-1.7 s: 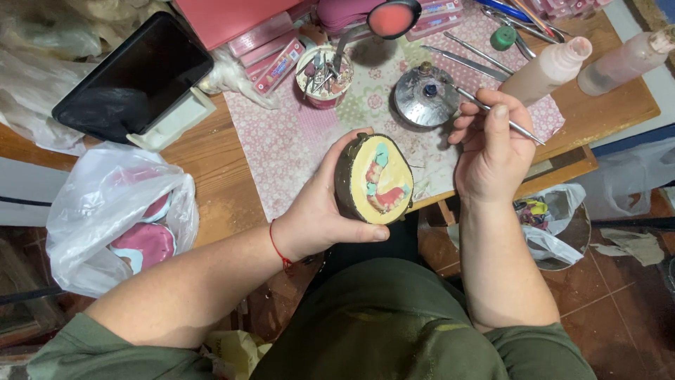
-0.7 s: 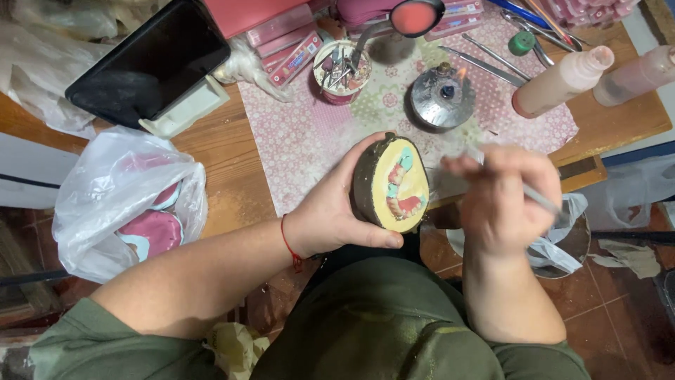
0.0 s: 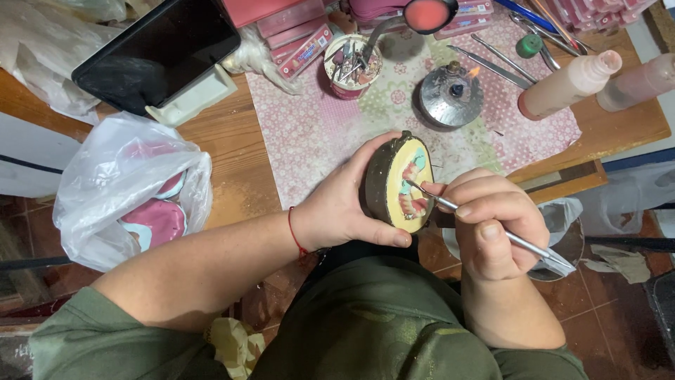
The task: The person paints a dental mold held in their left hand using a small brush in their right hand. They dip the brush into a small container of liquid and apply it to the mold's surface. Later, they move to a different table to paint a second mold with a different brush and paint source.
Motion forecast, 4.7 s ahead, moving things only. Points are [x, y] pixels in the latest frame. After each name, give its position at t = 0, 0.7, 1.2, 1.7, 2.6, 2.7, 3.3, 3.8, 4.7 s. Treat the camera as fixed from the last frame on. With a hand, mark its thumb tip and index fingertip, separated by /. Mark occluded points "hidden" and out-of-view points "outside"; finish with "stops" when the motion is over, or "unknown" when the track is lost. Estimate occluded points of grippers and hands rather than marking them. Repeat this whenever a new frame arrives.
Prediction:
round metal flask with yellow dental mold: [399, 184] [400, 189] [401, 196] [394, 213] [392, 217] [392, 218] [392, 217] [399, 186] [388, 177]
slim double-ended metal wax spatula: [488, 225] [497, 224] [513, 244] [516, 170] [508, 178] [506, 178] [523, 168] [507, 116] [494, 123]
left hand: [405, 242]/[398, 136] [404, 243]/[402, 139] [399, 246]/[408, 146] [373, 202]/[425, 187] [375, 201]/[409, 217] [374, 201]/[413, 212] [369, 193]/[406, 217] [374, 184]/[403, 172] [385, 233]/[382, 146]
right hand: [487, 225]/[466, 216] [495, 225]/[473, 217] [513, 240]/[492, 224] [519, 170]/[484, 172] [506, 178]/[481, 180] [506, 177]/[478, 181] [536, 161]/[501, 166] [521, 112]/[504, 97] [502, 122]/[486, 110]

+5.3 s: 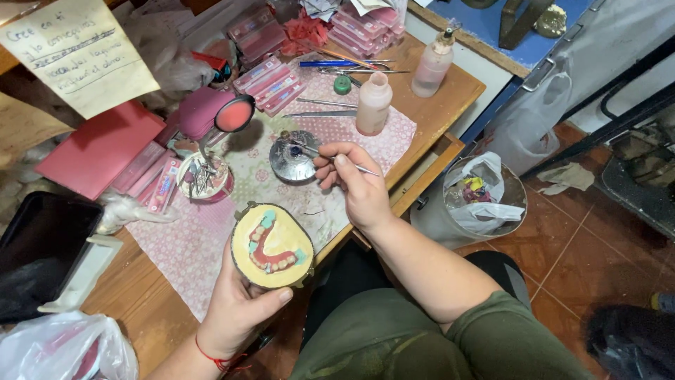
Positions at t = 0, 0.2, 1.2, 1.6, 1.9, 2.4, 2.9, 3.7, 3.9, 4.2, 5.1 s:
round metal flask with yellow dental mold: [271, 248] [270, 248] [276, 245] [279, 242] [278, 244] [280, 244] [282, 245] [283, 250] [282, 257] [288, 260] [295, 257]
slim double-ended metal wax spatula: [331, 158] [332, 159] [339, 162] [326, 248] [322, 260] [321, 260] [324, 260] [332, 239] [307, 236] [264, 264] [249, 237]
left hand: [290, 294]/[254, 222] [289, 294]/[252, 222] [294, 291]/[256, 214] [305, 294]/[253, 208] [301, 296]/[251, 206] [300, 294]/[253, 209] [300, 293]/[257, 208] [301, 299]/[261, 210] [303, 304]/[267, 214] [308, 303]/[269, 214] [313, 297]/[273, 216]
right hand: [339, 157]/[324, 151] [338, 157]/[323, 152] [341, 157]/[326, 151] [338, 267]/[320, 252] [336, 275]/[316, 265] [336, 279]/[316, 272] [338, 273]/[315, 270] [343, 258]/[318, 251] [291, 265]/[298, 258] [263, 281]/[258, 276] [262, 263]/[251, 259]

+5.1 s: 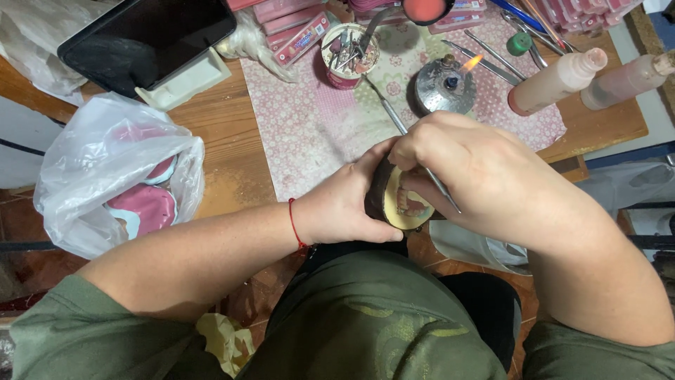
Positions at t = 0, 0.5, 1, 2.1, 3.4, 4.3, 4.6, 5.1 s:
round metal flask with yellow dental mold: [403, 190] [404, 182] [408, 177] [402, 163] [401, 161] [406, 165] stops
slim double-ended metal wax spatula: [412, 145] [467, 132] hidden [505, 104] [502, 110] [456, 200] [453, 201] [454, 195]
left hand: [399, 236]/[402, 139] [399, 233]/[405, 133] [401, 231]/[410, 128] [400, 218]/[389, 119] [396, 212]/[389, 112] [396, 220]/[395, 113] stops
right hand: [404, 178]/[406, 168] [453, 170]/[465, 163] [660, 202]/[659, 204] [516, 103]/[502, 91] [515, 108]/[498, 95] [465, 216]/[443, 198] [461, 218]/[437, 201] [465, 214]/[444, 197]

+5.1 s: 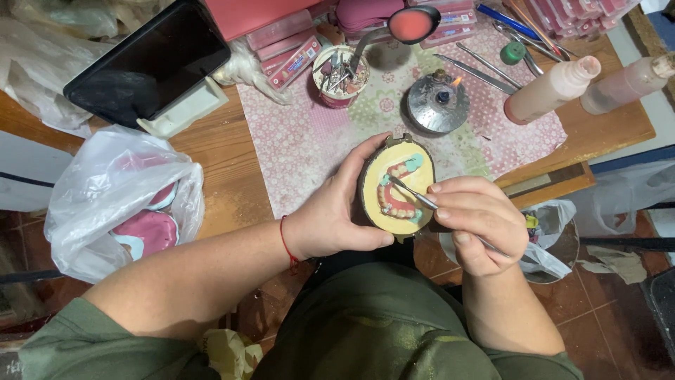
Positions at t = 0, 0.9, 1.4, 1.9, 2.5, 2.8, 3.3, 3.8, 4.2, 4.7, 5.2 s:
round metal flask with yellow dental mold: [397, 188] [390, 187] [390, 178] [378, 173] [396, 187] [396, 189] [397, 189] [389, 186] [385, 186] [385, 188] [386, 192]
slim double-ended metal wax spatula: [445, 215] [488, 111] [496, 113] [504, 119] [495, 220] [494, 227] [495, 225] [509, 114] [496, 111] [495, 116] [503, 182]
left hand: [389, 240]/[385, 134] [382, 245]/[378, 141] [375, 237]/[356, 132] [379, 236]/[365, 126] [388, 242]/[394, 140] [385, 245]/[394, 142] [384, 241]/[396, 143] [384, 238]/[387, 133] [366, 206]/[383, 136] [373, 219]/[387, 132] [376, 225]/[390, 133]
right hand: [457, 235]/[436, 218] [497, 107]/[488, 100] [506, 110]/[493, 102] [526, 114]/[501, 107] [511, 225]/[485, 217] [509, 232]/[484, 225] [510, 230]/[483, 224] [532, 108]/[503, 103] [511, 109]/[491, 99] [512, 111]/[492, 103] [527, 183]/[498, 175]

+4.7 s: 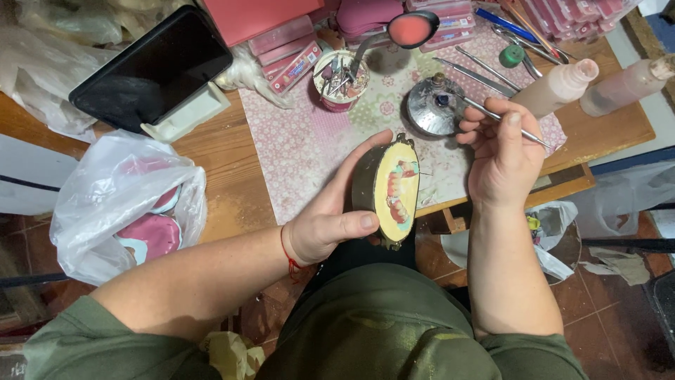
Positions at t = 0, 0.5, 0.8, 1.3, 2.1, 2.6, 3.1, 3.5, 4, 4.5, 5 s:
round metal flask with yellow dental mold: [386, 191] [387, 195] [388, 198] [389, 203] [393, 211] [395, 215] [396, 212] [394, 206] [372, 177] [369, 173] [368, 170]
slim double-ended metal wax spatula: [496, 118] [504, 185] [485, 231] [490, 232] [470, 228] [469, 231] [493, 228] [515, 230] [475, 249] [446, 251] [431, 251]
left hand: [375, 222]/[388, 136] [378, 228]/[391, 136] [377, 227]/[391, 139] [374, 229]/[397, 143] [359, 234]/[402, 149] [358, 239]/[406, 153] [371, 240]/[403, 151] [379, 236]/[402, 148] [386, 223]/[367, 143] [388, 222]/[351, 136] [391, 221]/[353, 140]
right hand: [512, 113]/[493, 106] [528, 186]/[499, 178] [492, 238]/[465, 227] [495, 242]/[469, 232] [494, 236]/[466, 230] [499, 245]/[460, 231] [521, 240]/[469, 223] [518, 229]/[480, 224] [471, 258]/[456, 235] [444, 251]/[432, 236] [424, 255]/[414, 236]

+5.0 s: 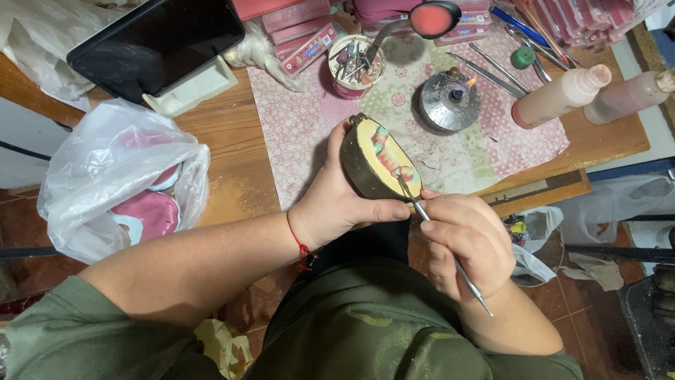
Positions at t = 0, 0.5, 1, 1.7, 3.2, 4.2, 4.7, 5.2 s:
round metal flask with yellow dental mold: [381, 160] [381, 162] [385, 167] [384, 165] [385, 164] [383, 163] [388, 167] [391, 174]
slim double-ended metal wax spatula: [445, 245] [436, 252] [473, 246] [457, 248] [477, 230] [489, 244] [471, 202] [466, 206]
left hand: [403, 213]/[366, 129] [404, 219]/[365, 129] [402, 225]/[363, 124] [403, 225]/[363, 123] [397, 229]/[359, 120] [400, 228]/[357, 116] [402, 233]/[361, 117] [407, 238]/[368, 122]
right hand: [439, 248]/[428, 229] [426, 258]/[420, 235] [466, 252]/[450, 234] [453, 257]/[435, 238] [490, 269]/[454, 224] [502, 253]/[469, 233] [421, 210]/[468, 213] [423, 209]/[466, 210]

